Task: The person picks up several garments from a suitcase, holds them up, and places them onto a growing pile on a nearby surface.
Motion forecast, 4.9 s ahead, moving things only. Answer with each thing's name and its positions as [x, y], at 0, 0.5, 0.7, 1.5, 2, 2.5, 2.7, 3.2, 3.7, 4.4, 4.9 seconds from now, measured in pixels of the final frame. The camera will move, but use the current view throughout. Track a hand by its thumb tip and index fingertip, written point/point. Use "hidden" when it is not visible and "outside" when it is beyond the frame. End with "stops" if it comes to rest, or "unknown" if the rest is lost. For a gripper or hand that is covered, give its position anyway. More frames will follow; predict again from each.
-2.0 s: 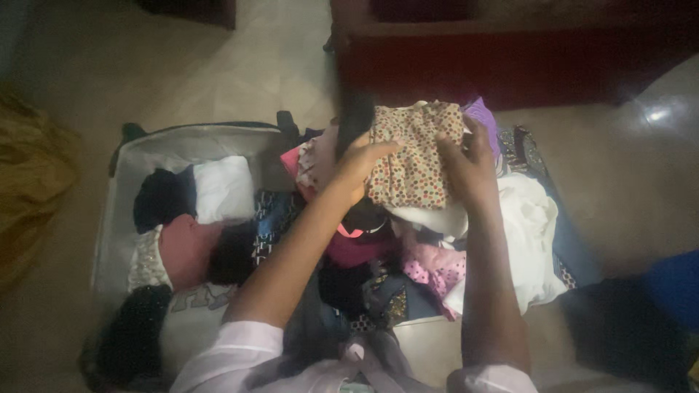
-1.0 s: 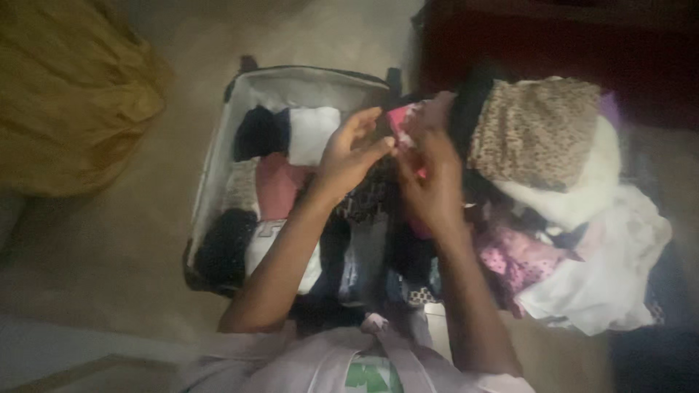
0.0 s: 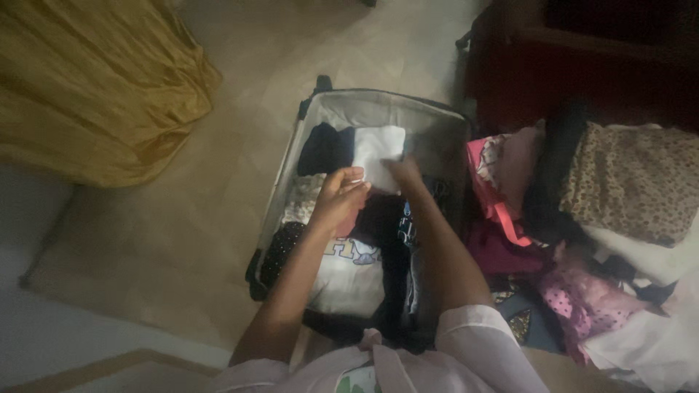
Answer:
plain white folded garment: [378, 155] [403, 152] [436, 167] outside outside outside outside [692, 303] stops
dusty pink folded garment: [347, 223] [347, 223] [347, 223] [347, 223] [347, 223] [347, 223] [347, 223] [347, 223] [347, 223] [335, 203] [336, 204]
left hand: [367, 186]/[361, 172] [369, 170]/[356, 163] [384, 165]/[391, 160] [652, 314]/[650, 278] outside outside outside outside [446, 217]/[443, 210] [319, 214]/[314, 210] [324, 218]/[320, 211]
right hand: [382, 160]/[389, 160] [409, 157]/[415, 154] [433, 177]/[439, 168] outside outside [695, 289]/outside outside outside [457, 227]/[463, 222] [331, 211]/[346, 195] [328, 209]/[348, 204]

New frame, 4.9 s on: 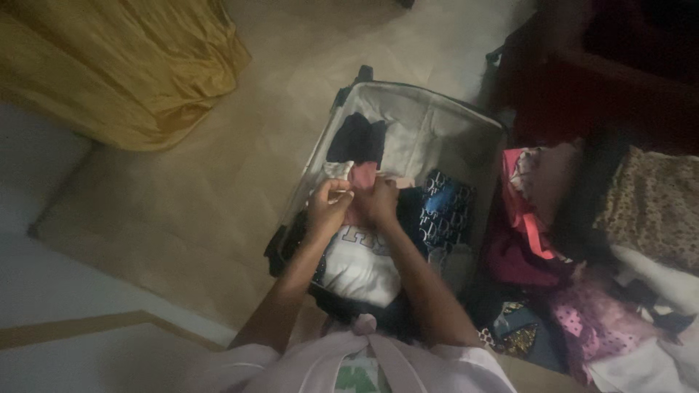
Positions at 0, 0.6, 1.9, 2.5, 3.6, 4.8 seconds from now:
dusty pink folded garment: [362, 183] [361, 186] [492, 212] outside outside outside
left hand: [350, 194]/[347, 186] [353, 196]/[349, 188] [442, 215]/[452, 181] outside outside [676, 268]/[675, 233]
right hand: [353, 187]/[373, 185] [357, 190]/[371, 188] [552, 209]/[540, 180] outside outside [669, 263]/[669, 236]

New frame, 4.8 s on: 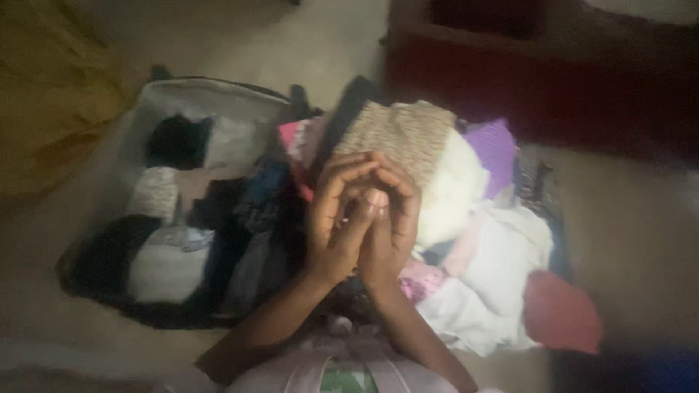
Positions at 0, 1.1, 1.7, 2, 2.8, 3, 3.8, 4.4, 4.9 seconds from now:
white garment with gold lettering: [154, 193] [184, 191] [192, 192] [189, 181] [285, 200] [368, 231] [569, 292] [594, 287] [597, 305]
left hand: [376, 196]/[373, 166] [178, 205]/[168, 197] [184, 202]/[168, 195] [185, 192]/[166, 186] [262, 201]/[276, 184] [354, 233]/[365, 212] [581, 287]/[567, 265] [596, 291]/[597, 265] [494, 214]/[502, 194]
right hand: [380, 195]/[380, 171] [194, 210]/[208, 189] [196, 199]/[201, 194] [199, 187]/[196, 187] [304, 196]/[323, 171] [397, 227]/[409, 205] [604, 305]/[602, 302] [592, 295]/[631, 306] [487, 212]/[508, 198]

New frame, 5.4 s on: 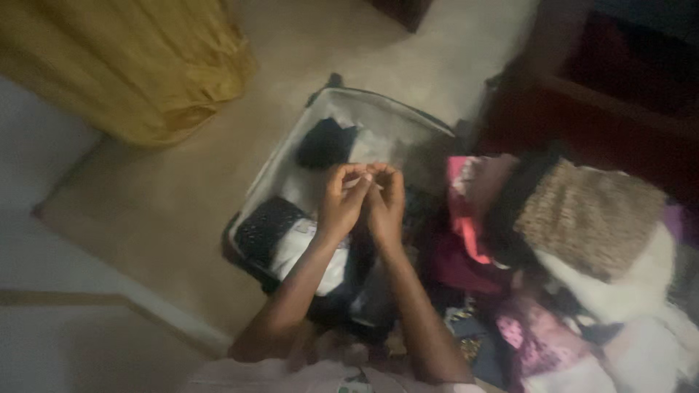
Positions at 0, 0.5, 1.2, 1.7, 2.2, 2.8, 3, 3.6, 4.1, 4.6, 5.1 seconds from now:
dark navy folded garment: [327, 144] [327, 144] [332, 152] [355, 156] [467, 174] outside outside [656, 347] [647, 362] stops
left hand: [368, 176]/[363, 168] [320, 183]/[308, 176] [321, 186]/[315, 179] [329, 162]/[339, 165] [436, 171]/[438, 141] outside outside [661, 374]/[684, 345] outside [417, 214]/[417, 207] [387, 206]/[385, 191]
right hand: [370, 181]/[374, 169] [336, 173]/[342, 167] [335, 151]/[320, 155] [359, 176]/[358, 169] [490, 227]/[519, 189] outside outside [691, 369]/outside [681, 341]/[692, 344] [411, 237]/[416, 222] [373, 232]/[391, 207]

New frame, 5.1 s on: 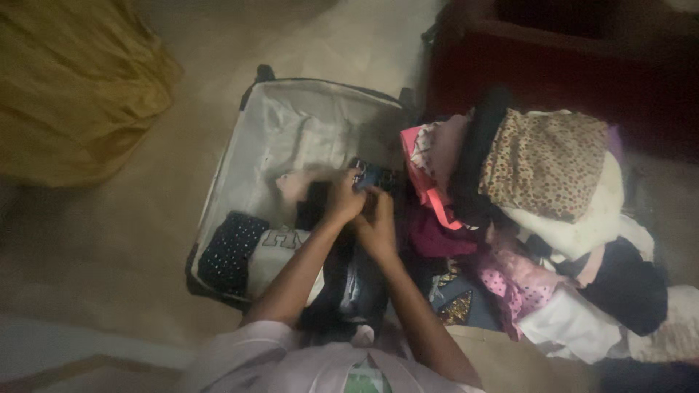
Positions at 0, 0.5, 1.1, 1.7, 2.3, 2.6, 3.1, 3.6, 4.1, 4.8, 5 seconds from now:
blue Dior print scarf: [374, 180] [376, 178] [372, 170] [698, 244] outside [677, 271] [675, 305] stops
pale peach garment: [299, 186] [299, 186] [299, 186] [299, 186] [299, 186] [299, 186] [299, 186] [299, 186] [299, 186] [338, 185] [334, 176]
small black folded garment: [312, 204] [312, 204] [312, 204] [312, 204] [312, 204] [312, 204] [312, 204] [312, 204] [345, 213] [358, 206] [360, 199]
left hand: [364, 187]/[358, 172] [359, 185]/[355, 183] [358, 161]/[355, 150] [591, 219]/[579, 183] outside [688, 311]/[696, 272] outside [437, 224]/[442, 219] [309, 220]/[297, 204] [343, 185]/[344, 179] [329, 178]/[339, 177]
right hand: [355, 217]/[368, 188] [359, 207]/[377, 182] [373, 203]/[397, 175] [625, 263]/[696, 225] outside [695, 284]/outside outside [430, 229]/[439, 215] [350, 220]/[362, 201] [352, 215]/[367, 201] [364, 211]/[372, 194]

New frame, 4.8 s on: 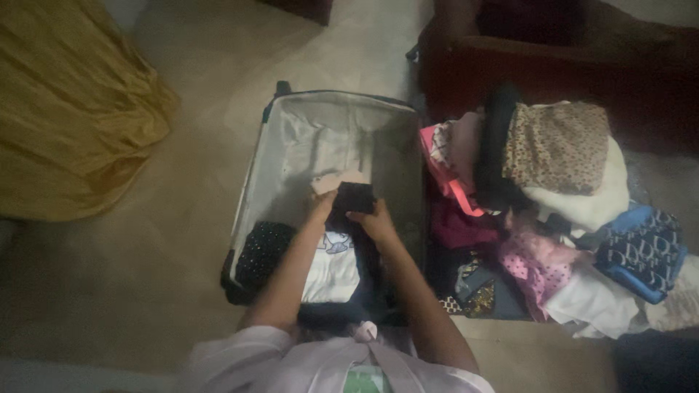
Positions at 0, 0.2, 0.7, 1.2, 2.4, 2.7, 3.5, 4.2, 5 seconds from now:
pale peach garment: [333, 187] [329, 177] [391, 159] [631, 149] [525, 174] [592, 177] stops
small black folded garment: [354, 204] [356, 196] [433, 187] outside [591, 143] [639, 161] stops
white shirt with large letter print: [330, 267] [330, 267] [330, 267] [330, 267] [330, 267] [330, 267] [330, 267] [336, 286] [484, 247]
left hand: [338, 186]/[338, 181] [324, 180]/[334, 179] [361, 151]/[370, 142] [560, 122]/[572, 109] [485, 154]/[459, 125] [474, 162]/[453, 132] [319, 258]/[311, 240] [327, 275]/[308, 237] [413, 237]/[416, 197]
right hand: [349, 213]/[363, 200] [361, 207]/[367, 190] [442, 198]/[450, 171] outside [571, 143]/[601, 115] [561, 159]/[586, 139] [329, 278]/[327, 240] [331, 274]/[333, 248] [525, 247]/[519, 197]

